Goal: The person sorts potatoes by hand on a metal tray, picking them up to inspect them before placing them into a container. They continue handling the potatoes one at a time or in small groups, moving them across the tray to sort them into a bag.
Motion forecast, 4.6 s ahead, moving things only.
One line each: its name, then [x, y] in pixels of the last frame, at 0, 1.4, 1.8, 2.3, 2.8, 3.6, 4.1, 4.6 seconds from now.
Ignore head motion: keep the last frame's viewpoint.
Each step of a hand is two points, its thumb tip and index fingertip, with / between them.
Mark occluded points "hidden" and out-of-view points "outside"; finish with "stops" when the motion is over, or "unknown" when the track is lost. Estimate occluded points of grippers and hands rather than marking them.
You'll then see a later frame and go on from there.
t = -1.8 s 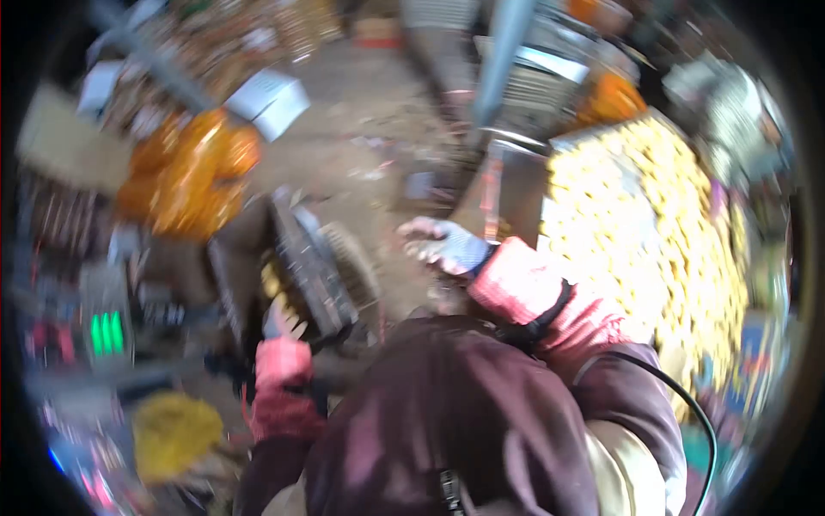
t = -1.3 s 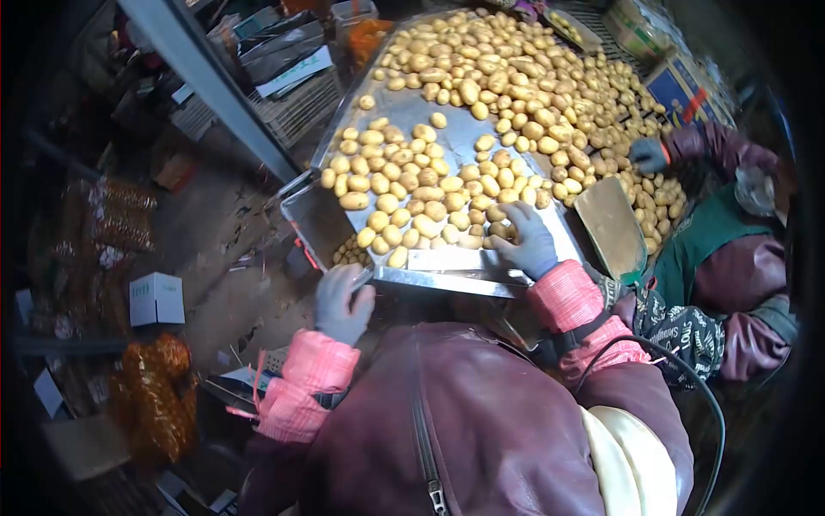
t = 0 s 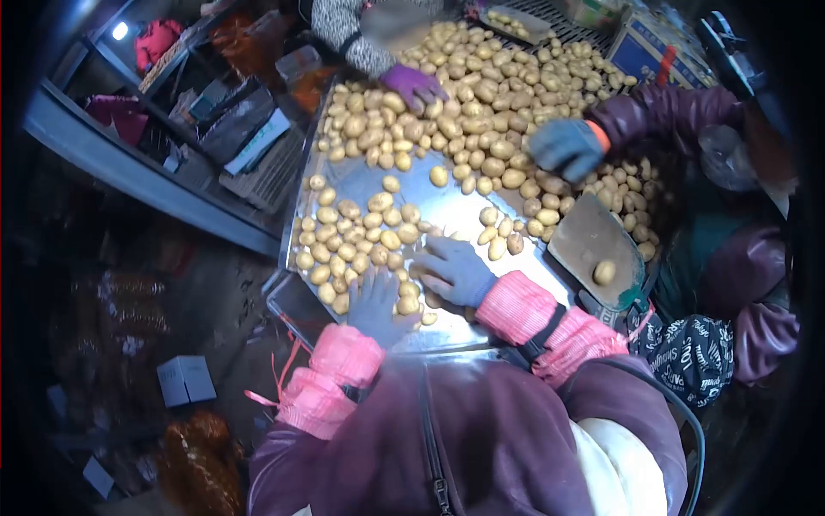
yellow potato: hidden hidden hidden hidden hidden [364, 162] [454, 243] [490, 304]
left hand: [416, 316]/[396, 276] [433, 340]/[440, 313] [390, 319]/[388, 299] [396, 278]/[381, 252] [355, 220]/[341, 198] [376, 169]/[370, 147] [444, 257]/[453, 223] [400, 198]/[405, 169]
right hand: [431, 284]/[422, 256] [513, 325]/[523, 321] [517, 319]/[524, 317] [516, 325]/[522, 322] [515, 321]/[520, 315] [516, 315]/[522, 307] [499, 265]/[487, 256] [492, 278]/[478, 287]

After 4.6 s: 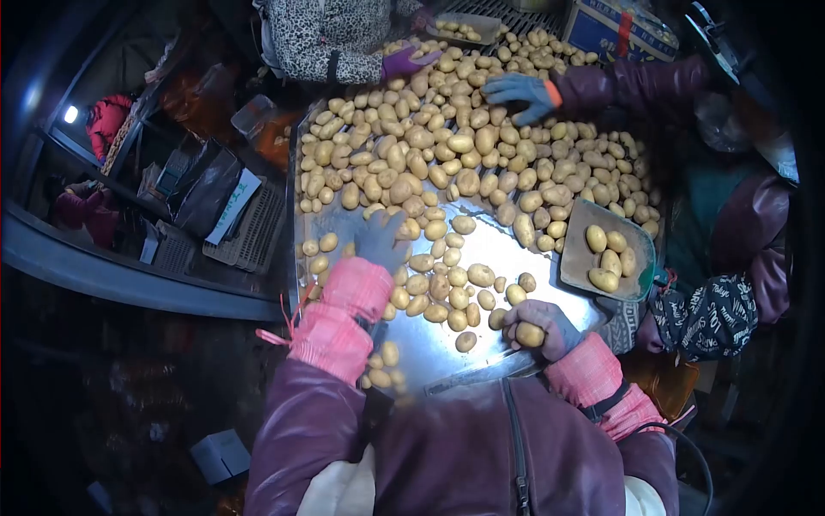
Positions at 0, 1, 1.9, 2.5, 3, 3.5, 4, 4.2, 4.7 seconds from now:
yellow potato: [528, 334] [562, 331] [654, 379] [609, 373] [555, 338] [551, 340] stops
left hand: [403, 245]/[402, 213] [452, 213]/[452, 194] [571, 393]/[591, 381] [562, 371]/[576, 347] [455, 366]/[442, 353] [416, 285]/[395, 251] [409, 204]/[374, 170] [426, 226]/[399, 186] [364, 195]/[349, 176]
right hand: [524, 309]/[511, 321] [552, 332]/[564, 310] [643, 378]/[661, 360] [597, 378]/[612, 356] [545, 345]/[554, 322] [542, 343]/[550, 319] [539, 341]/[547, 316] stops

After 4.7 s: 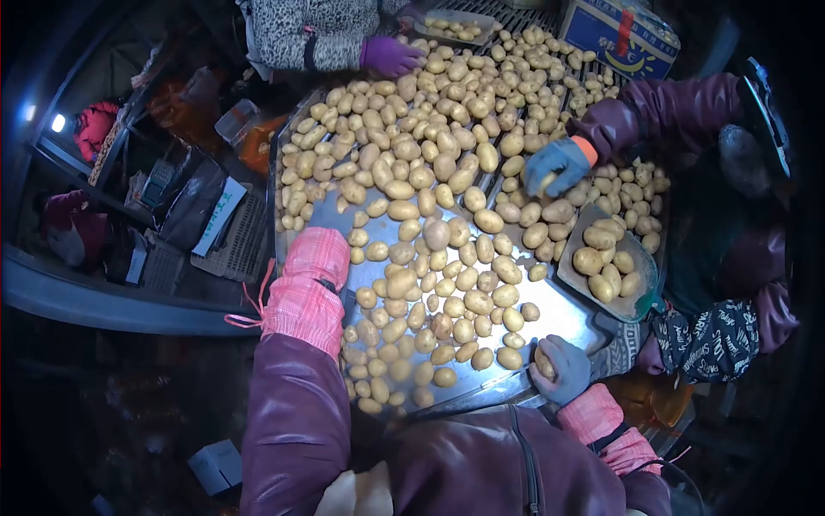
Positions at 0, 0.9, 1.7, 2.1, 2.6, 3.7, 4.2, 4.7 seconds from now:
yellow potato: [544, 365] [544, 362] [548, 366] [553, 366] [548, 330] [578, 405] [612, 420] [579, 403]
oblong yellow potato: hidden hidden hidden hidden hidden [562, 388] [614, 392] [578, 377]
bunch of three potatoes: hidden hidden [438, 326] [493, 366] [487, 359] [496, 383] [495, 406] [486, 417]
left hand: [350, 211]/[333, 190] [369, 207]/[365, 189] [451, 340]/[440, 314] [501, 352]/[495, 344] [489, 342]/[490, 334] [489, 361]/[510, 365] [503, 388]/[514, 385] [495, 399]/[507, 390]
right hand: [534, 367]/[542, 340] [535, 367]/[542, 341] [540, 371]/[546, 350] [544, 377]/[550, 351] [538, 340]/[536, 320] [587, 383]/[566, 374] [644, 398]/[610, 359] [597, 382]/[566, 357]

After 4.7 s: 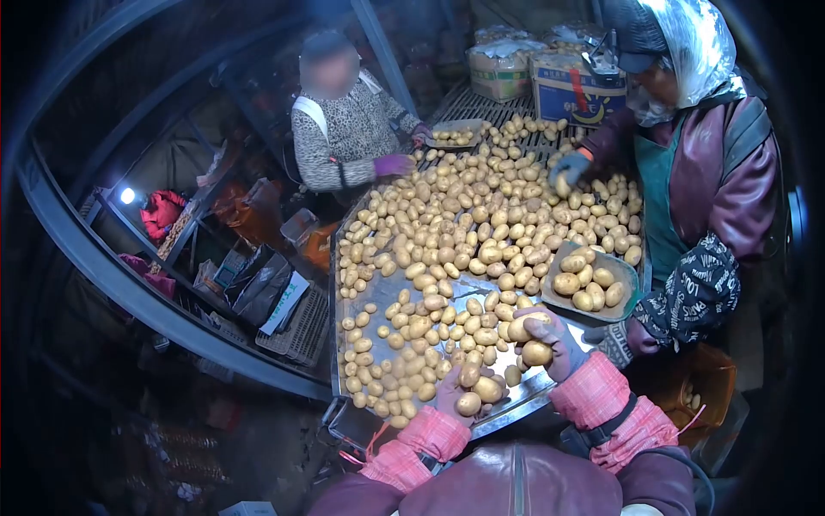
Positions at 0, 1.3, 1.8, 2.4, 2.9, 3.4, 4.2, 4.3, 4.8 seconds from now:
yellow potato: [536, 352] [551, 367] [644, 402] [695, 412] [666, 412] [496, 417] [493, 437] [494, 432] [491, 418]
oblong yellow potato: [526, 329] [549, 338] [640, 379] [698, 396] hidden hidden hidden hidden hidden
bunch of three potatoes: [476, 388] [492, 395] [567, 414] [613, 417] [567, 402] [510, 385] [497, 408] [497, 403] [489, 393]
round brownish potato: hidden hidden hidden hidden hidden [524, 371] [544, 378] [578, 379] [603, 387]
left hand: [476, 365]/[494, 369] [480, 368]/[508, 380] [571, 382]/[582, 405] [622, 384]/[626, 410] [555, 363]/[582, 384] [489, 360]/[524, 361] [481, 380]/[511, 379] [486, 379]/[509, 377] [467, 374]/[495, 367]
right hand: [534, 323]/[518, 321] [538, 343]/[534, 339] [661, 368]/[635, 373] [713, 390]/[700, 391] [671, 390]/[659, 391] [552, 349]/[546, 328] [549, 373]/[533, 371] [588, 363]/[567, 366] [616, 381]/[614, 385]

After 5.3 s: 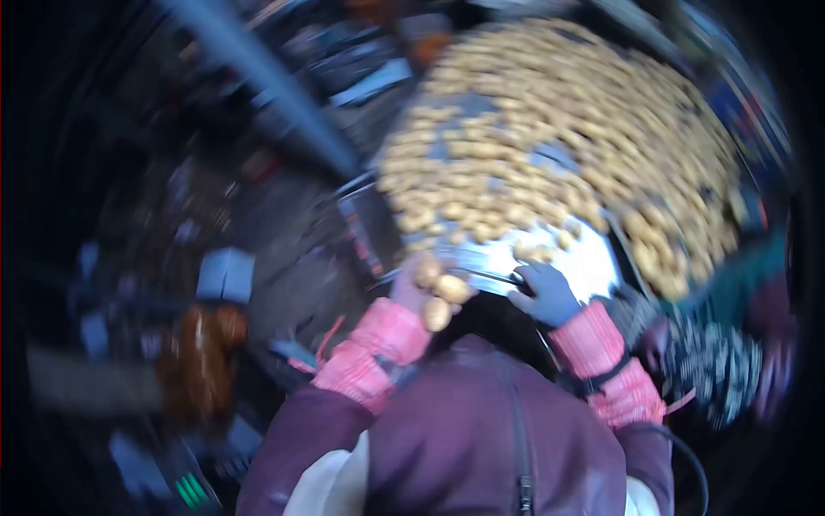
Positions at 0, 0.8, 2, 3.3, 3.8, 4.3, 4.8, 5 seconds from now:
bunch of three potatoes: [441, 283] [286, 413] hidden hidden hidden hidden hidden hidden
handful of yellow potatoes: hidden hidden hidden [548, 195] [425, 227] [422, 217] [420, 181] [423, 178]
left hand: [420, 254]/[455, 265] [256, 404]/[268, 402] [426, 217]/[430, 197] [448, 202]/[467, 208] [433, 211]/[448, 208] [416, 186]/[437, 196] [430, 195]/[430, 181] [434, 183]/[434, 172]
right hand: [511, 295]/[518, 276] [503, 299]/[511, 288] [529, 257]/[542, 246] [536, 201]/[556, 195] [517, 203]/[524, 188] [482, 162]/[482, 143] [491, 128]/[500, 111] [482, 153]/[486, 130]

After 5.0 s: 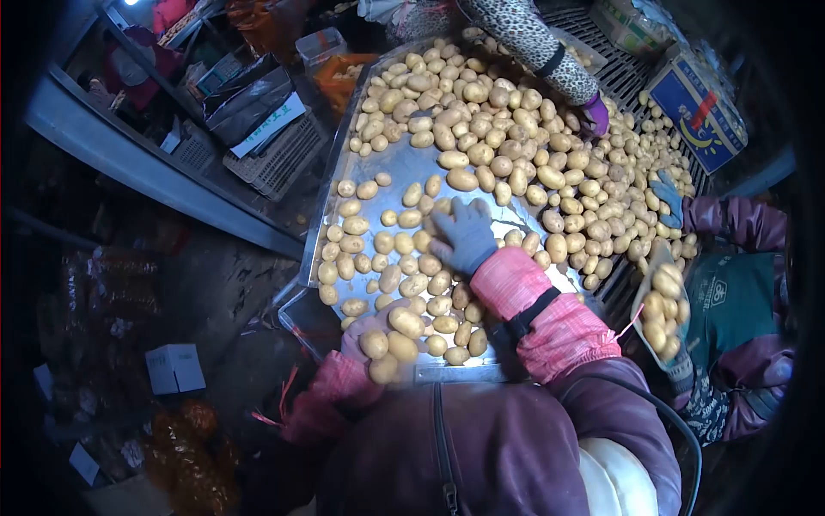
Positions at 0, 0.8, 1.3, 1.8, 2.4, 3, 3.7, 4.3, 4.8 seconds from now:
handful of yellow potatoes: [391, 343] [395, 338] [399, 324] [394, 339] [404, 355] [403, 386] [348, 442] outside [303, 499]
small handful of yellow potatoes: hidden hidden hidden [482, 164] [468, 207] [457, 203] [406, 361] [268, 505] hidden
left hand: [408, 349]/[402, 329] [408, 314]/[416, 307] [387, 318]/[415, 313] [380, 325]/[407, 316] [412, 342]/[421, 321] [399, 363]/[411, 361] [342, 423]/[356, 442] outside [313, 510]/[305, 508]
right hand: [435, 246]/[436, 215] [406, 297]/[390, 271] [437, 178]/[432, 163] [485, 154]/[482, 144] [474, 219]/[467, 201] [442, 207]/[429, 188] [432, 327]/[381, 331] [243, 497]/[263, 502] [258, 492]/[258, 479]

